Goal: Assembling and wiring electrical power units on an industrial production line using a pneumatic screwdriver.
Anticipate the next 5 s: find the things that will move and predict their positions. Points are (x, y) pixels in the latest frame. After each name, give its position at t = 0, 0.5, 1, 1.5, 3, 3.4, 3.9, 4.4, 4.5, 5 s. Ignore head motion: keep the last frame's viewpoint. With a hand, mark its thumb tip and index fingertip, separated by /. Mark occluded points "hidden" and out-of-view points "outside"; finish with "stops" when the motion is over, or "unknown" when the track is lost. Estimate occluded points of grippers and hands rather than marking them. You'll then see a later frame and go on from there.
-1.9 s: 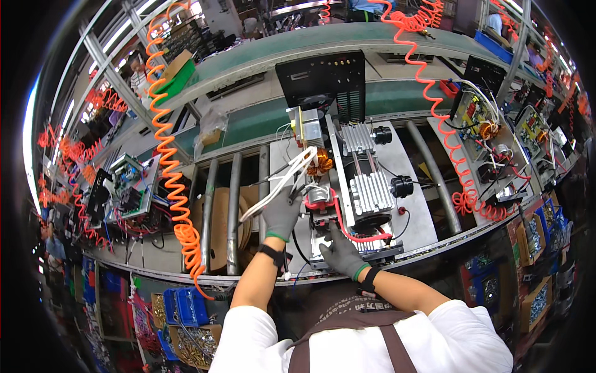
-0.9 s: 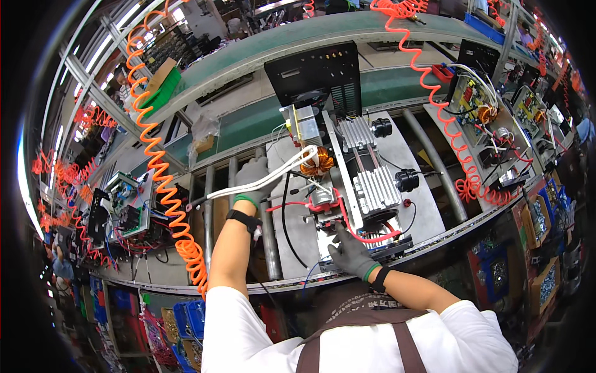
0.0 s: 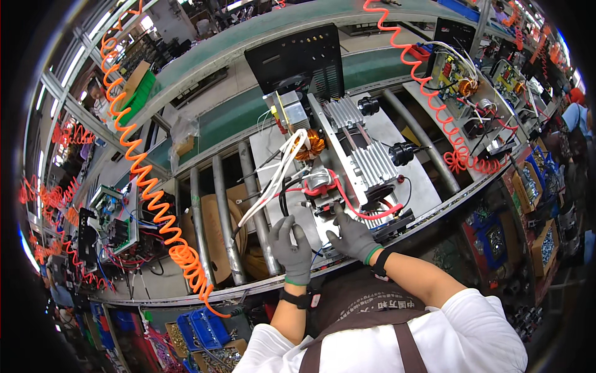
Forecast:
white sleeved cable pair: (277, 175) (295, 144) (290, 149) (281, 163) stops
red-handled socket tool: hidden hidden hidden hidden hidden (567, 190) (565, 188) (567, 214) (562, 213) hidden
left hand: (294, 223)/(285, 211) (279, 123)/(253, 115) (285, 144)/(270, 129) (260, 212)/(243, 208) (304, 196)/(300, 194) (333, 214)/(318, 207) (347, 221)/(336, 218) (352, 220)/(340, 216) (353, 219)/(342, 215) (374, 222)/(368, 214)
right hand: (329, 234)/(338, 202) (330, 237)/(336, 204) (329, 233)/(336, 204) (338, 229)/(339, 207) (453, 241)/(455, 234) (558, 204)/(559, 200) (562, 196)/(565, 185) (563, 207)/(561, 211) (558, 206)/(557, 210) (585, 207)/(583, 200)

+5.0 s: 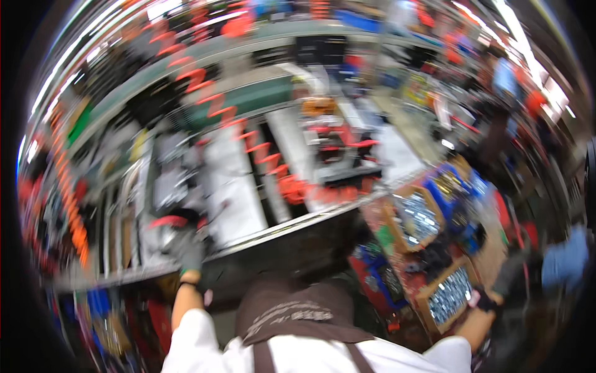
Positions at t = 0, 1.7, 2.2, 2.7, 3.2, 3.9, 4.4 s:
red-handled socket tool: (526, 275) (175, 232) (470, 230) (505, 229) (486, 215) hidden hidden
left hand: (197, 239)/(193, 232) (171, 217)/(171, 216) (159, 225)/(155, 219) (176, 253)/(172, 249) (199, 238)/(196, 232) (221, 238)/(227, 235) (196, 267)/(199, 264)
right hand: (520, 239)/(519, 229) (157, 236)/(163, 237) (434, 240)/(440, 228) (498, 226)/(500, 222) (482, 222)/(482, 220) (421, 225)/(419, 211) (421, 218)/(421, 204)

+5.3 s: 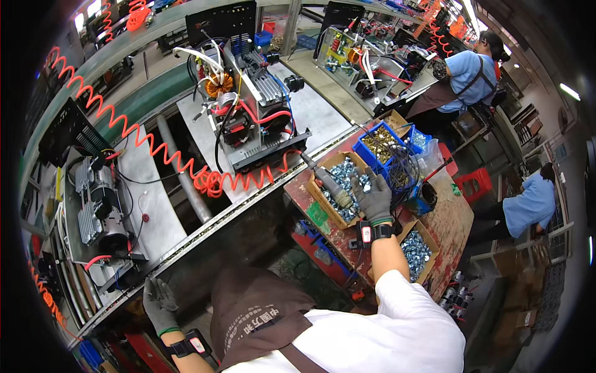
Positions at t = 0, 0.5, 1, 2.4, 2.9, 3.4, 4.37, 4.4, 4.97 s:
thin black wire with white connector: hidden (173, 288) (158, 292) hidden hidden hidden hidden hidden hidden
left hand: (145, 286)/(147, 279) (146, 298)/(146, 291) (149, 304)/(150, 303) (124, 357)/(125, 353) (126, 353)/(127, 349) (122, 350)/(123, 344) unknown
right hand: (380, 174)/(368, 170) (373, 178)/(368, 174) (353, 171)/(349, 168) (166, 234)/(164, 229) (166, 237)/(158, 226) (177, 220)/(173, 206) unknown

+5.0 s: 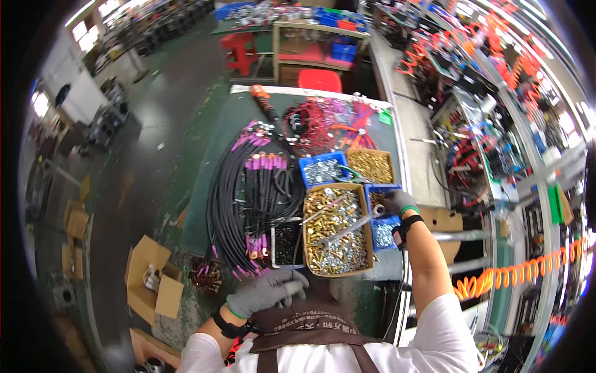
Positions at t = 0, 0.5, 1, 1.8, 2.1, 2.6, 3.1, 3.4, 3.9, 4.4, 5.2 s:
thin black wire with white connector: (296, 250) (281, 246) (247, 271) (208, 228) (258, 237) (367, 303) (388, 338) (383, 342) (378, 363) outside hidden
left hand: (298, 286)/(305, 282) (280, 270)/(288, 268) (232, 226)/(248, 220) (246, 236)/(251, 220) (292, 250)/(299, 235) (353, 293)/(360, 281) (379, 318)/(373, 320) (395, 239)/(395, 233) (380, 217)/(381, 218) (379, 211)/(380, 210) (382, 225)/(383, 221)
right hand: (385, 203)/(386, 198) (383, 202)/(389, 197) (382, 203)/(387, 199) (386, 210)/(381, 199) (358, 273)/(355, 255) (390, 306)/(384, 290) (407, 346)/(396, 341) (402, 358)/(393, 353) outside/(375, 366) outside outside/(396, 369)

